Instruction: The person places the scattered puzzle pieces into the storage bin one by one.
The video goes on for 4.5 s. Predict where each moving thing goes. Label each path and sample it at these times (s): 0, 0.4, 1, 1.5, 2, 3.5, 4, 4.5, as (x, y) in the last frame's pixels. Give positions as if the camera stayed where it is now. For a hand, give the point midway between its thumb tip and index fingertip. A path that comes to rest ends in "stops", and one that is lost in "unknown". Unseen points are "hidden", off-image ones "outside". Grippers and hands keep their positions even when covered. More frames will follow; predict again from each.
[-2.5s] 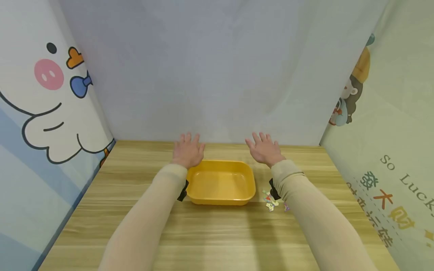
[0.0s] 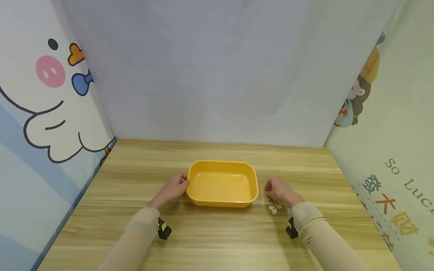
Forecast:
small green puzzle piece: (268, 195) (267, 195) (266, 194) (266, 193) (264, 183) (241, 173) (234, 171) (227, 170)
right hand: (261, 189) (262, 190) (260, 189) (260, 188) (257, 177) (235, 167) (229, 166) (223, 166)

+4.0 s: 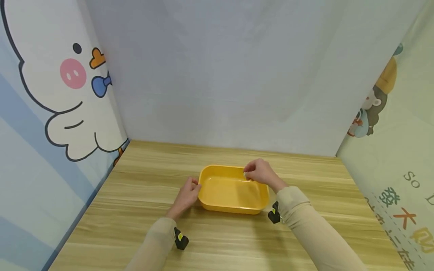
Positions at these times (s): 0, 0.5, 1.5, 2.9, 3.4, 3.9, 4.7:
small green puzzle piece: (245, 176) (239, 175) (222, 181) (211, 182) stops
right hand: (241, 171) (234, 170) (220, 177) (209, 179) (209, 180) (211, 174) (234, 165)

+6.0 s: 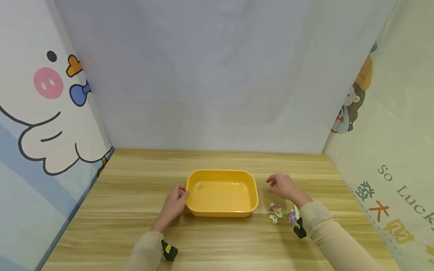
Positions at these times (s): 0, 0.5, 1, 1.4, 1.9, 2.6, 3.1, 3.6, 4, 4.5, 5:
small pink-purple puzzle piece: (278, 207) (278, 207) hidden hidden hidden (276, 205) (275, 205) (277, 204) (273, 196) (266, 185) (255, 179)
right hand: (262, 183) (270, 200) (270, 202) (268, 200) (268, 199) (268, 199) (270, 199) (270, 198) (267, 192) (259, 182) (249, 174)

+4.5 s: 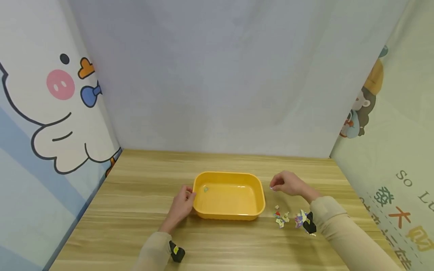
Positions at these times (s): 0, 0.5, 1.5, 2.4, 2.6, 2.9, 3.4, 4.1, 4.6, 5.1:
small pink-purple puzzle piece: (273, 188) (261, 182) (238, 180) (225, 186) (223, 186) (219, 188) (215, 189) stops
right hand: (266, 185) (255, 177) (234, 176) (221, 182) (219, 182) (216, 184) (213, 186) (211, 187) stops

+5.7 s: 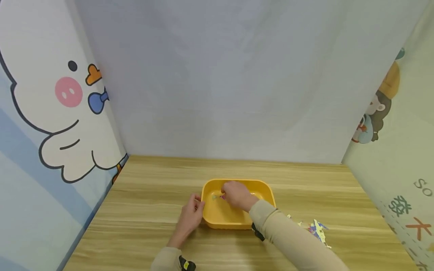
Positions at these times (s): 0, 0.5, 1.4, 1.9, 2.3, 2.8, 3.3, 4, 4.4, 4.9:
small pale yellow puzzle piece: (289, 216) (289, 216) (289, 216) (289, 216) (289, 216) (287, 215) (287, 215) (287, 214) (287, 211) (282, 201)
right hand: (221, 192) (232, 184) (272, 188) (280, 204) (281, 209) (282, 210) (281, 209) (281, 208) (282, 206) (276, 195)

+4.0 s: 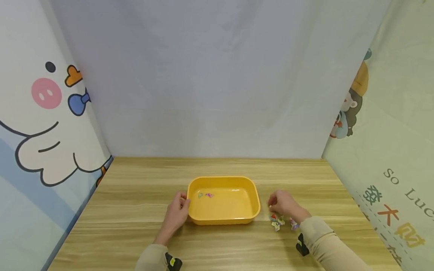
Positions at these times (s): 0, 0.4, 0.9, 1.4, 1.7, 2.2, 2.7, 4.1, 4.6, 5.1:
small pale yellow puzzle piece: (270, 209) (270, 206) (264, 196) (257, 186) (248, 186) (234, 185) (226, 187) (217, 193) stops
right hand: (264, 204) (265, 201) (259, 190) (252, 182) (244, 182) (231, 181) (223, 182) (215, 188) stops

